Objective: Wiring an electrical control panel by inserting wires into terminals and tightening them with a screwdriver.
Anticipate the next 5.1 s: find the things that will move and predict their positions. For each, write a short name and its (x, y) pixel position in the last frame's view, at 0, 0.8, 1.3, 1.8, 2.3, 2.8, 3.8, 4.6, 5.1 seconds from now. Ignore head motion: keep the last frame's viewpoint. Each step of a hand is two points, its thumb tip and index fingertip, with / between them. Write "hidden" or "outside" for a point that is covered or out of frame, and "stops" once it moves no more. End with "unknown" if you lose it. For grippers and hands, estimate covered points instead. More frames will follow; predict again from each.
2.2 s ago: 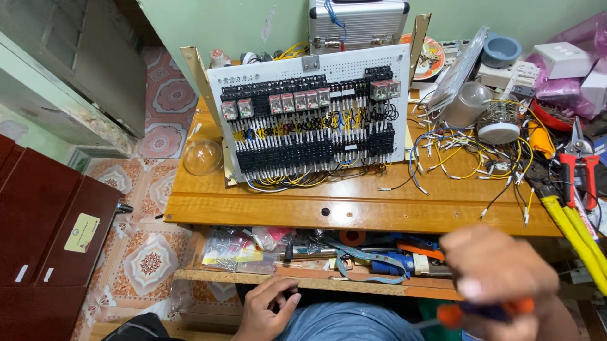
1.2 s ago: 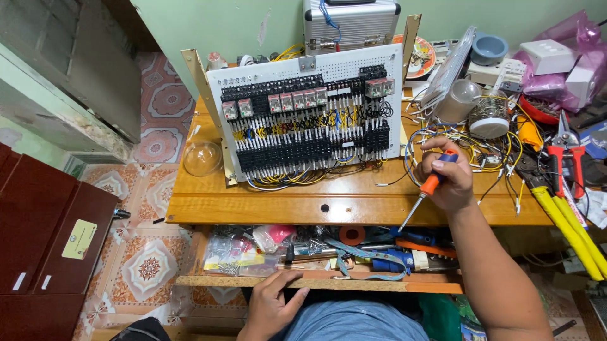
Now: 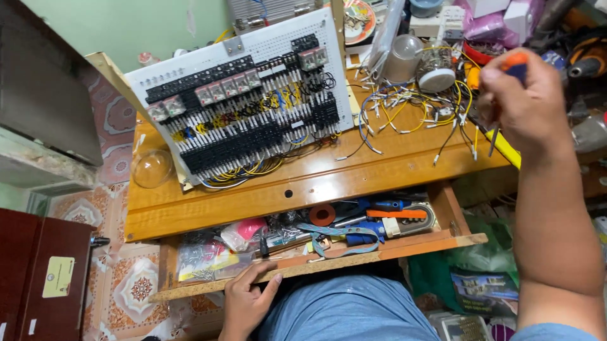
orange and blue screwdriver: (508, 83) (424, 97) (439, 96) (382, 121) (332, 158) (324, 161) (323, 161) (321, 162) (316, 170)
yellow wire with white ferrules: hidden hidden hidden hidden (301, 147) (301, 155) (306, 160) (325, 126) (303, 166)
left hand: (279, 276)/(276, 267) (277, 276)/(275, 267) (279, 300)/(277, 275) (278, 247)/(269, 220) (275, 140)/(281, 132) (289, 154)/(289, 149) (300, 167)/(301, 163) stops
right hand: (485, 74)/(485, 76) (420, 110)/(427, 89) (437, 108)/(446, 109) (368, 132)/(368, 125) (315, 156)/(316, 159) (317, 156)/(313, 155) (323, 163)/(315, 154) (328, 167)/(323, 156) (322, 171)/(322, 166)

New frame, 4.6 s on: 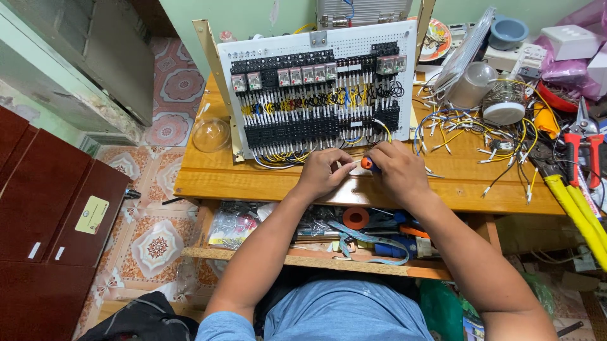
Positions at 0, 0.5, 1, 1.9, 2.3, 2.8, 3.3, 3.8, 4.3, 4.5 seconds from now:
orange and blue screwdriver: (370, 165) (364, 171) (390, 152) (407, 144) (396, 151) (401, 148) (401, 149) (398, 145) (322, 133) (291, 93)
yellow wire with white ferrules: (384, 131) (353, 164) (364, 155) (175, 81) (202, 88) (200, 87) (168, 45) (201, 38) (210, 34) (209, 33)
left hand: (353, 165)/(354, 162) (353, 166)/(355, 162) (352, 160)/(352, 157) (197, 94)/(198, 96) (217, 104)/(219, 104) (215, 108)/(218, 110) (200, 58)/(198, 61) (231, 59)/(223, 62) stops
right hand: (375, 172)/(373, 159) (370, 173)/(370, 168) (385, 159)/(390, 151) (389, 141)/(392, 133) (382, 151)/(386, 135) (386, 146)/(394, 138) (385, 148)/(393, 140) (374, 141)/(381, 135) (316, 136)/(313, 114) (266, 112)/(281, 81)

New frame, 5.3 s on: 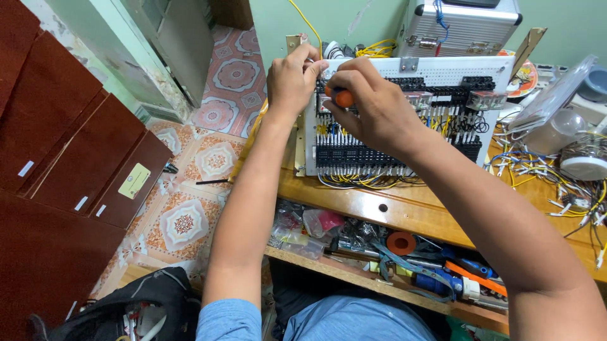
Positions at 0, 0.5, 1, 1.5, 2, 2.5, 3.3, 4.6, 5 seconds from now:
orange and blue screwdriver: (339, 96) (325, 85) (328, 86) (325, 86) (325, 87) (325, 89) (324, 85) (367, 81) (426, 49)
yellow wire with white ferrules: (312, 28) (310, 27) (316, 29) (316, 30) (315, 32) (316, 34) (317, 34) (335, 23) (369, 37)
left hand: (326, 62)/(315, 65) (306, 69)/(311, 69) (311, 72)/(320, 72) (307, 72)/(315, 71) (312, 71)/(314, 72) (310, 72)/(314, 71) (315, 70)/(313, 72) (321, 55)/(332, 33) (350, 42)/(368, 34)
right hand: (328, 102)/(333, 84) (329, 103)/(312, 87) (331, 102)/(315, 87) (323, 101)/(310, 80) (319, 97)/(311, 74) (321, 98)/(314, 81) (318, 94)/(314, 73) (349, 88)/(361, 70) (403, 54)/(409, 46)

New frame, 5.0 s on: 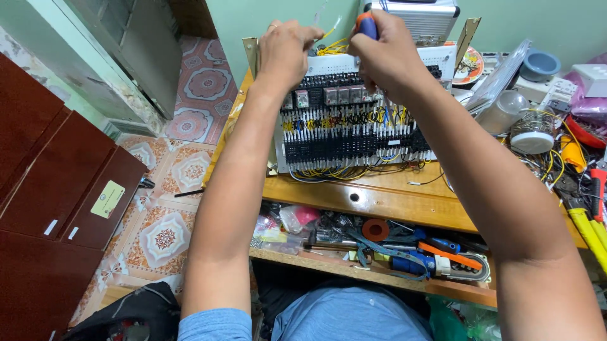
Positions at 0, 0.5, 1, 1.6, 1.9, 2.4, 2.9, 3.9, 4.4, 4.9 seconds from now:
orange and blue screwdriver: (371, 43) (360, 53) (350, 49) (342, 51) (347, 50) (349, 51) (349, 52) (376, 53) (386, 58) (377, 61)
yellow wire with white ferrules: (323, 35) (325, 49) (318, 52) (308, 44) (316, 48) (318, 47) (318, 49) (327, 60) stops
left hand: (306, 41)/(322, 33) (296, 57)/(322, 53) (302, 55)/(316, 55) (315, 46)/(318, 46) (328, 53)/(330, 50) (323, 49)/(324, 50) (330, 58)/(326, 56) (318, 60)/(331, 64) (326, 56)/(328, 59) (327, 62)/(334, 61)
right hand: (351, 48)/(355, 40) (342, 59)/(347, 58) (339, 55)/(338, 52) (326, 66)/(333, 63) (327, 67)/(337, 62) (327, 68)/(335, 65) (326, 72)/(336, 64) (346, 54)/(347, 54) (358, 63)/(361, 63) (341, 60)/(357, 62)

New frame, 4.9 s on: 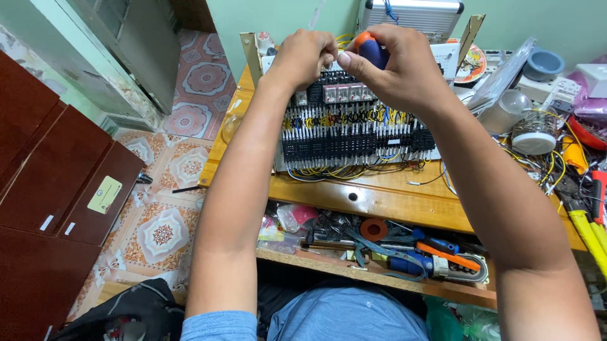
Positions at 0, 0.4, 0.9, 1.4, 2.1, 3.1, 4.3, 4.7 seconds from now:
orange and blue screwdriver: (377, 59) (383, 61) (395, 61) (394, 61) (379, 59) (355, 73) hidden hidden
right hand: (340, 57)/(356, 59) (344, 62)/(359, 63) (358, 60)/(368, 67) (359, 61)/(371, 66) (360, 69)/(374, 51) (348, 81)/(355, 67) (349, 76)/(340, 67) (340, 80)/(334, 68)

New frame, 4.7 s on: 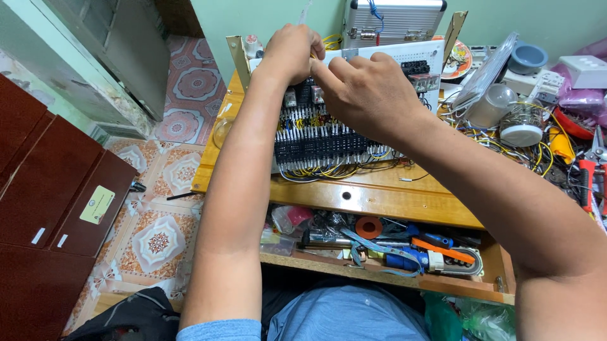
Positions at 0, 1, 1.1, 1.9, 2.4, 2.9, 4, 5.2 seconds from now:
orange and blue screwdriver: hidden (430, 162) (434, 164) (447, 164) (447, 165) (446, 167) (499, 181) (524, 162)
left hand: (306, 63)/(320, 61) (299, 51)/(287, 47) (297, 52)/(289, 47) (276, 59)/(283, 48) (271, 58)/(301, 54) (280, 57)/(314, 59) (277, 50)/(287, 43) (393, 181)/(398, 174)
right hand: (329, 83)/(323, 71) (444, 159)/(450, 155) (448, 162)/(454, 159) (461, 161)/(465, 161) (461, 161)/(465, 161) (458, 162)/(463, 162) (517, 148)/(504, 160) (511, 166)/(521, 153)

